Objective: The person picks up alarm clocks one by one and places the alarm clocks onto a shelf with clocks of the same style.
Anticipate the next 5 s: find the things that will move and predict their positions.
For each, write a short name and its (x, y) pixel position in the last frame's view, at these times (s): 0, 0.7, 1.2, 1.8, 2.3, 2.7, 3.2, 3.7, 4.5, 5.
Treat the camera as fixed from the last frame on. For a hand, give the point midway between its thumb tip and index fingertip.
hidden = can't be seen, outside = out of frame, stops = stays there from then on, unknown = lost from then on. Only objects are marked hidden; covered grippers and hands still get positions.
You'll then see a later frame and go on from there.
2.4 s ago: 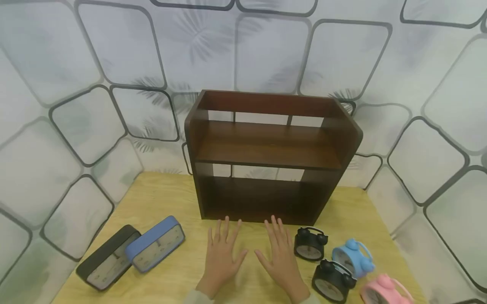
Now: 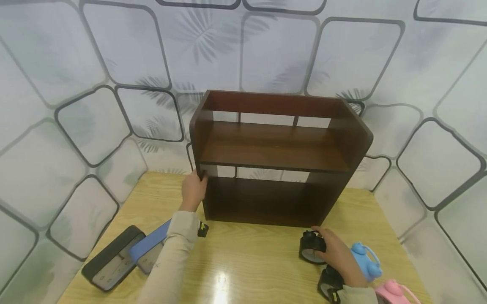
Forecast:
black twin-bell alarm clock: (313, 247) (306, 246) (299, 246) (286, 244) (282, 244) (283, 244) (281, 244) (284, 245) stops
right hand: (313, 238) (306, 238) (298, 238) (286, 237) (283, 234) (285, 236) (285, 237) (292, 237) (290, 246) (287, 245)

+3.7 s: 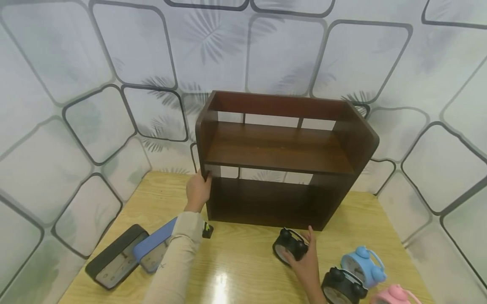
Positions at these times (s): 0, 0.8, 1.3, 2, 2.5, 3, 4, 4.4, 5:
black twin-bell alarm clock: (289, 247) (289, 251) (289, 251) (287, 252) (287, 252) (286, 252) (286, 210) (279, 180) (255, 136)
right hand: (295, 239) (293, 248) (290, 247) (286, 249) (285, 249) (285, 253) (284, 210) (278, 181) (253, 133)

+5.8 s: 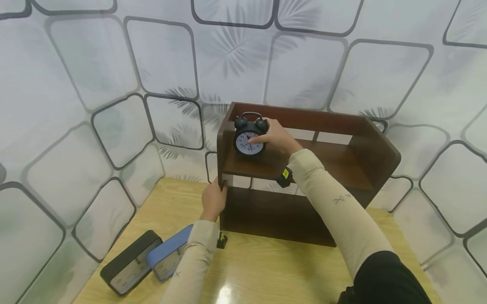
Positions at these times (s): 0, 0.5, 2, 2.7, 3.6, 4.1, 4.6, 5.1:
right hand: (250, 135) (247, 137) (246, 136) (247, 136) (273, 144) (286, 187) (306, 224) (332, 250)

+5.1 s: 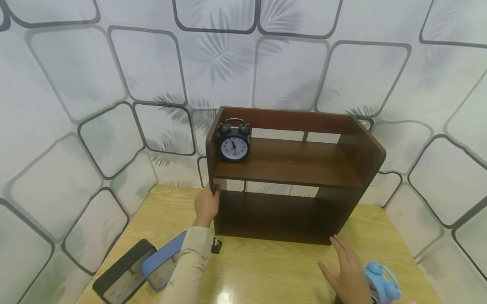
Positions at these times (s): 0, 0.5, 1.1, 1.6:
right hand: (324, 248) (329, 277) (339, 290) (340, 290)

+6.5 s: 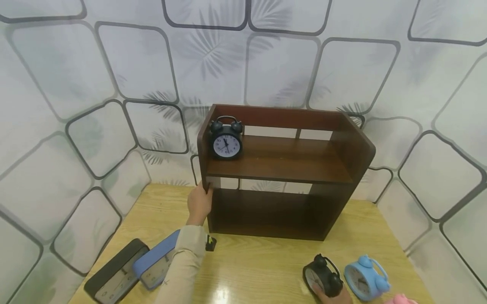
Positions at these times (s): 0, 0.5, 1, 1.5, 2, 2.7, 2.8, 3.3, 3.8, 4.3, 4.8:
black twin-bell alarm clock: (323, 277) (323, 247) (316, 209) (298, 155) (281, 141) (269, 142) (268, 142) (264, 142) (264, 143) (260, 143) (258, 142)
right hand: (322, 284) (321, 250) (313, 210) (295, 157) (280, 141) (269, 142) (267, 142) (264, 142) stops

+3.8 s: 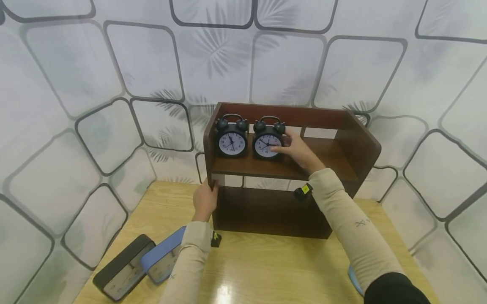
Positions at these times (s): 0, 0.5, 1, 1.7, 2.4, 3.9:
right hand: (271, 139) (269, 140) (268, 140) (291, 140) (325, 189) (361, 259)

